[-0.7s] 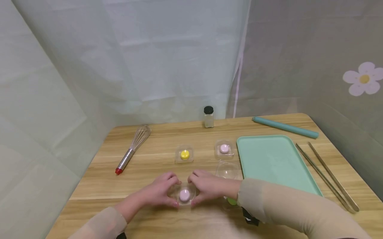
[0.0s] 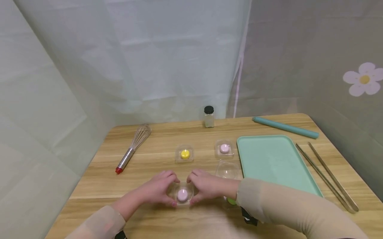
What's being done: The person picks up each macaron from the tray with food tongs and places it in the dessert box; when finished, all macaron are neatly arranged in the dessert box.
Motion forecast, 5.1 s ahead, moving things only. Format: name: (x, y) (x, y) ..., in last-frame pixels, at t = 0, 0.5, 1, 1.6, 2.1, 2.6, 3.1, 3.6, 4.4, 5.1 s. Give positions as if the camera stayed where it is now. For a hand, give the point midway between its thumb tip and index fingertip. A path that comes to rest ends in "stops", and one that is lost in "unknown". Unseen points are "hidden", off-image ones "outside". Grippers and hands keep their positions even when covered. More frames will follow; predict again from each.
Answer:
clear plastic box lid: (227, 171) (227, 171) (227, 171) (227, 171) (227, 171) (227, 171) (227, 171) (226, 170) (226, 163) (225, 160)
left hand: (171, 194) (171, 192) (187, 176) (206, 170) (213, 170) (213, 170) (215, 171) (215, 169) (214, 164) (210, 160)
right hand: (182, 194) (183, 189) (204, 172) (222, 167) (231, 169) (227, 170) (223, 170) (223, 169) (225, 163) (225, 160)

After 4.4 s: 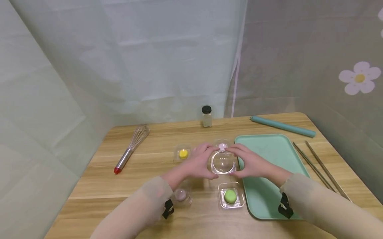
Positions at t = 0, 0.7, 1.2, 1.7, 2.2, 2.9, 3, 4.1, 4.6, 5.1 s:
clear plastic box lid: (223, 162) (222, 160) (223, 161) (225, 163) (225, 164) (226, 167) (226, 169) (228, 179) (229, 185) (230, 192)
left hand: (212, 163) (208, 159) (211, 162) (215, 163) (216, 166) (217, 171) (217, 171) (217, 180) (218, 187) (217, 194)
right hand: (222, 162) (223, 160) (225, 156) (223, 156) (226, 160) (228, 166) (228, 167) (227, 180) (229, 186) (229, 194)

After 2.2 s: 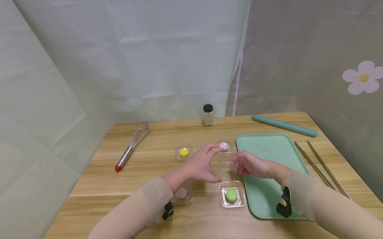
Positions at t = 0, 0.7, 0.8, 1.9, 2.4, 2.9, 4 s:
clear plastic box lid: (226, 163) (227, 167) (227, 168) (229, 178) (230, 184) (231, 191) (231, 188)
left hand: (217, 165) (218, 171) (218, 170) (218, 180) (219, 186) (218, 193) (220, 189)
right hand: (228, 160) (229, 165) (229, 166) (229, 180) (230, 185) (231, 193) (230, 193)

